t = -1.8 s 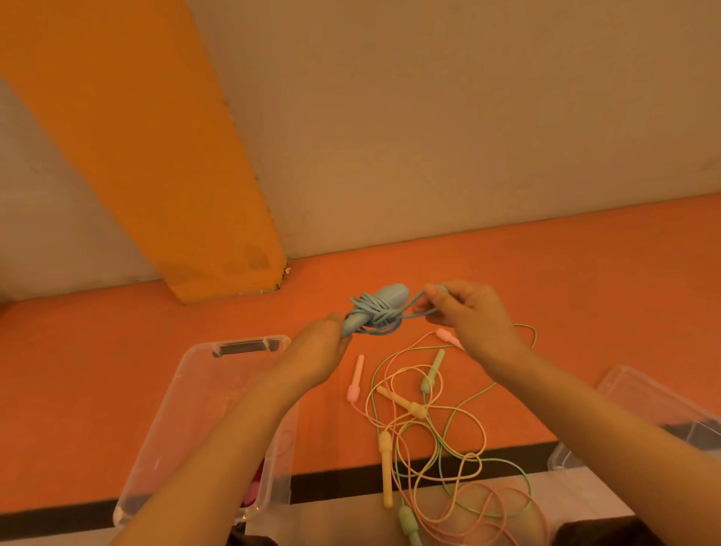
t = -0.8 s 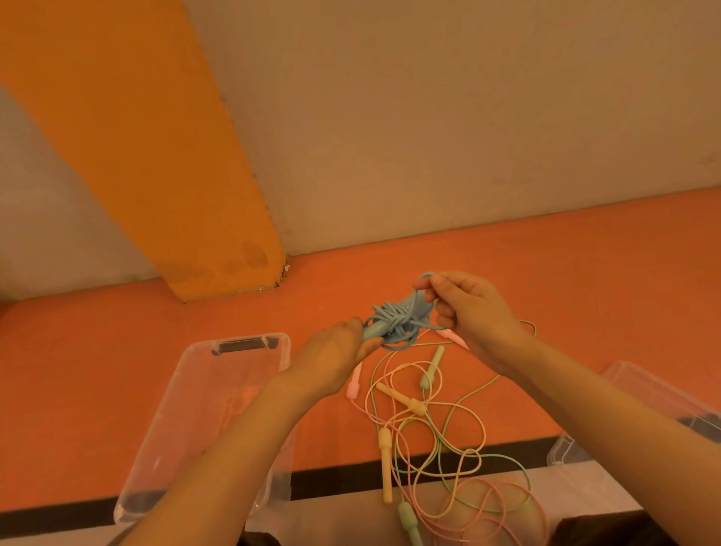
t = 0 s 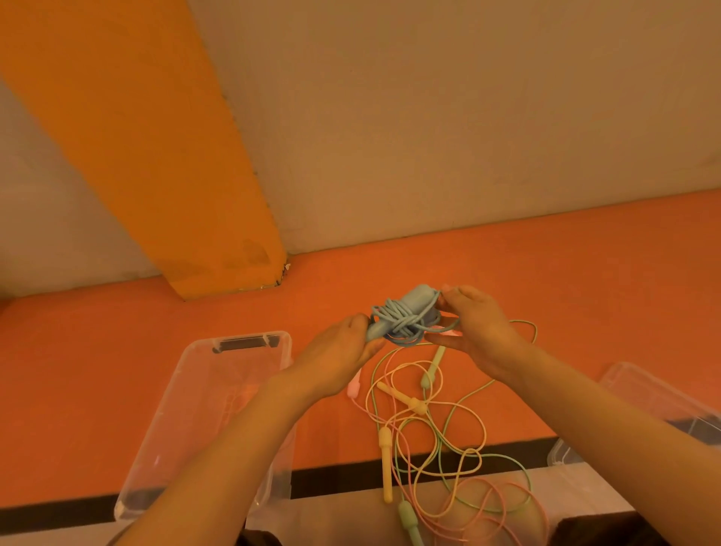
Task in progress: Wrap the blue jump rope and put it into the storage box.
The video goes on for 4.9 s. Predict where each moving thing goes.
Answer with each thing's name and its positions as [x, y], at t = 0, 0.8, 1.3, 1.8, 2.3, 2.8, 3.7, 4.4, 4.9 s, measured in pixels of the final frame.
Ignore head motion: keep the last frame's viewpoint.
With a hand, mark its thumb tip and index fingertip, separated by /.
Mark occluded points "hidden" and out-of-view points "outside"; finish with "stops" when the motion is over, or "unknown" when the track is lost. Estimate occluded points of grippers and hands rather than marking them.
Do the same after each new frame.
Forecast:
blue jump rope: [403, 316] [407, 333] [406, 325] [410, 328] [402, 339] [402, 331] [389, 320] [387, 331] [388, 309]
left hand: [382, 336]/[366, 332] [386, 353]/[386, 312] [385, 346]/[386, 306] [387, 347]/[391, 305] [379, 356]/[386, 308] [381, 344]/[392, 306] [367, 340]/[375, 300] [364, 342]/[372, 306] [372, 334]/[358, 291]
right hand: [439, 287]/[436, 301] [427, 292]/[427, 312] [432, 293]/[438, 305] [427, 297]/[428, 308] [411, 308]/[416, 314] [422, 299]/[431, 312] [420, 318]/[407, 305] [402, 321]/[397, 307] [404, 299]/[397, 307]

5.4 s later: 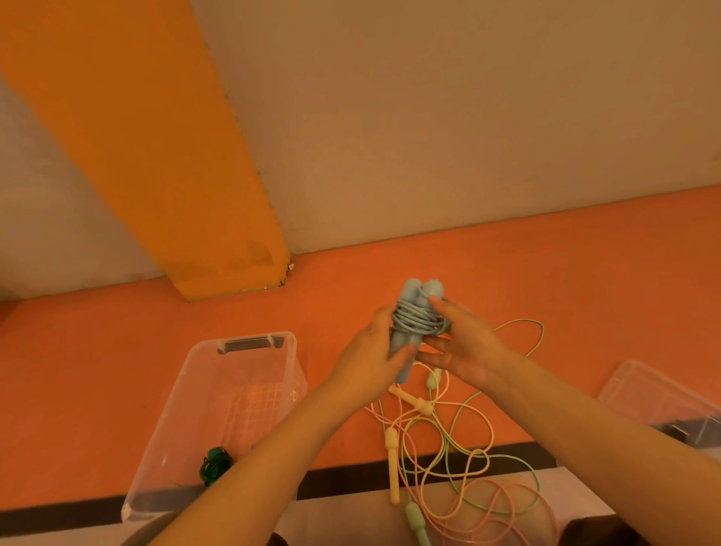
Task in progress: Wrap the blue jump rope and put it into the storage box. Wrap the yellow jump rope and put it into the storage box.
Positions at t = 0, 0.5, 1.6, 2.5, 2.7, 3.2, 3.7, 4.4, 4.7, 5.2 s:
blue jump rope: [416, 321] [396, 338] [219, 427] [237, 466] stops
left hand: [415, 340]/[401, 300] [376, 326]/[383, 302] [215, 407]/[218, 391] [229, 465]/[224, 440] [231, 463]/[228, 440] [228, 425]/[226, 389] [295, 383]/[300, 347] [387, 396]/[388, 366] [385, 413]/[382, 389] [398, 456]/[386, 441]
right hand: [424, 301]/[421, 296] [403, 320]/[399, 324] [226, 413]/[232, 412] [239, 469]/[251, 443] [238, 472]/[250, 439] [227, 444]/[236, 411] [330, 400]/[343, 360] [455, 420]/[469, 385] [440, 436]/[454, 407] [420, 464]/[434, 437]

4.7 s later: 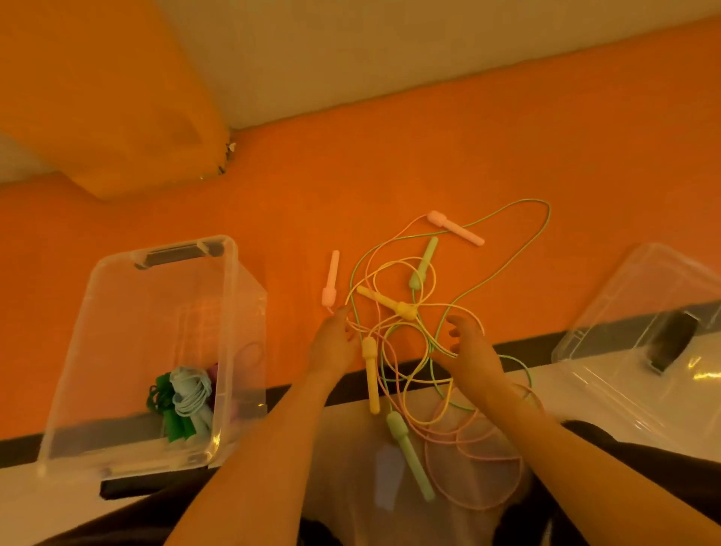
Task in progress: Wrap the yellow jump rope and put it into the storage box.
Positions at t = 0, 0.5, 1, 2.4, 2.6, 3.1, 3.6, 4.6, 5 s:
yellow jump rope: [408, 324] [408, 324] [404, 326] [358, 177] [358, 130] [331, 118] [283, 114] [342, 183] [382, 162]
left hand: [359, 330]/[354, 301] [377, 367]/[363, 351] [381, 375]/[376, 367] [348, 245]/[328, 196] [350, 193]/[321, 126] [300, 155]/[277, 93] [258, 163]/[248, 90] [286, 199]/[284, 189] [402, 198]/[411, 168]
right hand: [426, 352]/[444, 316] [402, 377]/[418, 346] [417, 379]/[424, 346] [419, 233]/[419, 148] [411, 207]/[418, 133] [458, 208]/[453, 205] [445, 129]/[426, 136] [481, 183]/[470, 193] [439, 193]/[434, 205]

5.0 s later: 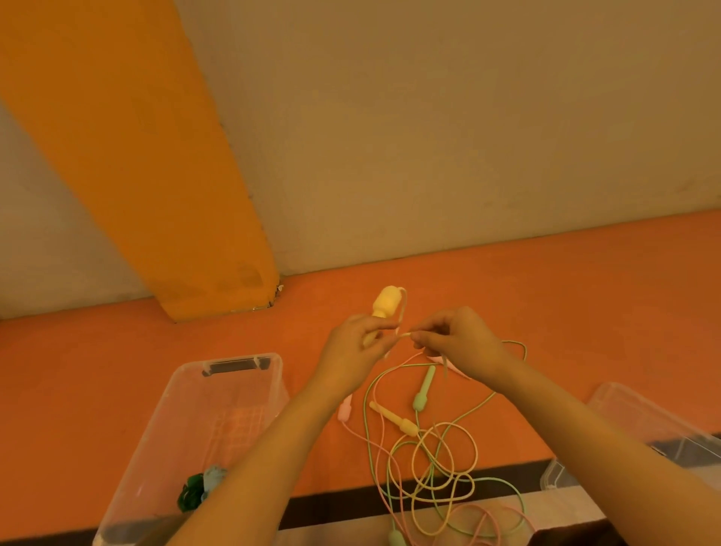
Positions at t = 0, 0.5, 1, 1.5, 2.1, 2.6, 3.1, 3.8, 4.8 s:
yellow jump rope: [389, 315] [389, 307] [341, 304] [399, 320] [352, 304] [387, 322] [391, 319] [397, 328] [401, 337]
left hand: [396, 336]/[401, 322] [385, 330]/[399, 323] [301, 299]/[309, 293] [402, 338]/[405, 333] [342, 305]/[342, 310] [384, 323]/[389, 312] [390, 320]/[396, 327] [390, 323]/[388, 307] [362, 307]/[366, 287]
right hand: [413, 334]/[411, 340] [408, 338]/[411, 340] [440, 332]/[440, 338] [413, 327]/[413, 327] [427, 362]/[427, 365] [415, 322]/[418, 322] [403, 341]/[406, 344] [416, 321]/[417, 317] [418, 319]/[414, 323]

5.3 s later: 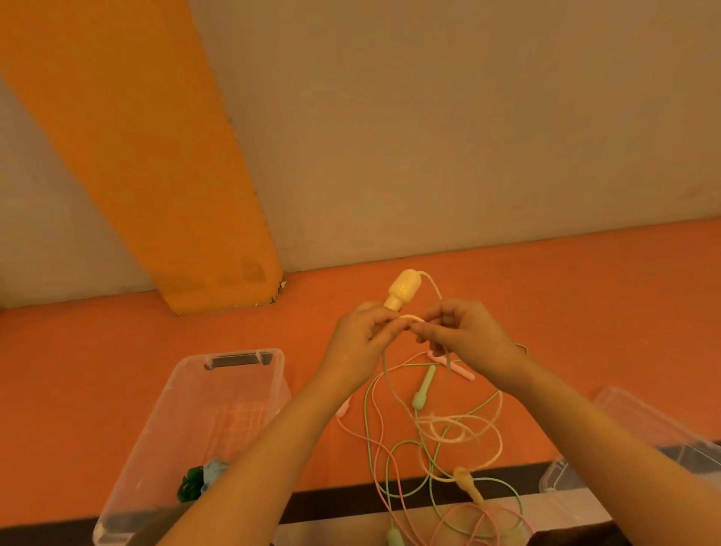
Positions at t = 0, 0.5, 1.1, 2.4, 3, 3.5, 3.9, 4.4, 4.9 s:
yellow jump rope: [408, 321] [391, 275] [405, 328] [403, 316] [393, 331] [399, 307] [389, 287] [408, 323] [378, 316]
left hand: [406, 320]/[410, 324] [350, 279]/[356, 272] [409, 332]/[410, 331] [400, 317]/[401, 318] [374, 300]/[375, 285] [386, 306]/[390, 306] [361, 293]/[360, 283] [404, 320]/[402, 322] [373, 298]/[375, 293]
right hand: [411, 327]/[414, 327] [445, 336]/[445, 340] [415, 323]/[416, 332] [410, 332]/[412, 326] [425, 326]/[422, 329] [418, 352]/[418, 353] [443, 351]/[444, 341] [417, 329]/[418, 315] [429, 348]/[429, 338]

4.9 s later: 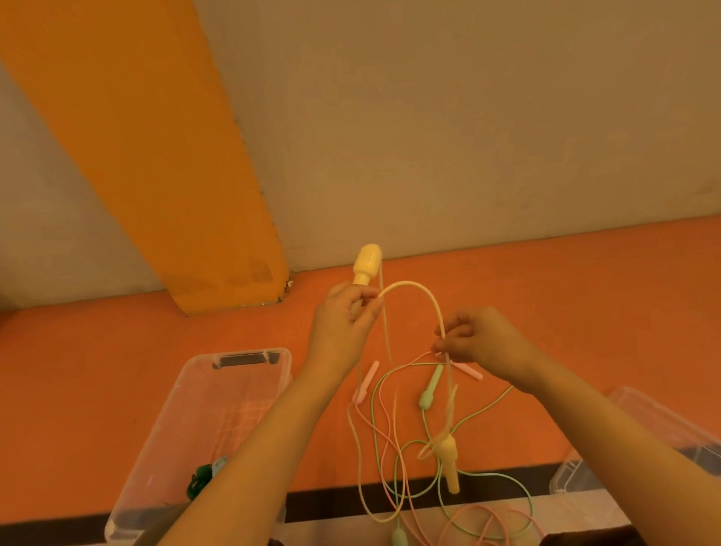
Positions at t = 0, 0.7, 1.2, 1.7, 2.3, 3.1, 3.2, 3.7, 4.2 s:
yellow jump rope: [385, 315] [411, 330] [414, 351] [418, 353] [403, 337] [417, 334] [421, 330] [419, 327] [419, 340]
left hand: [380, 297]/[381, 293] [399, 308]/[404, 310] [404, 316]/[404, 302] [408, 325]/[405, 324] [359, 278]/[359, 279] [406, 313]/[399, 303] [405, 315]/[397, 305] [401, 323]/[388, 302] [398, 326]/[391, 313]
right hand: [437, 347]/[437, 337] [423, 363]/[420, 356] [419, 341]/[411, 332] [418, 337]/[412, 334] [417, 359]/[408, 365] [415, 346]/[405, 360] [419, 336]/[409, 348] [428, 336]/[418, 329] [429, 333]/[419, 335]

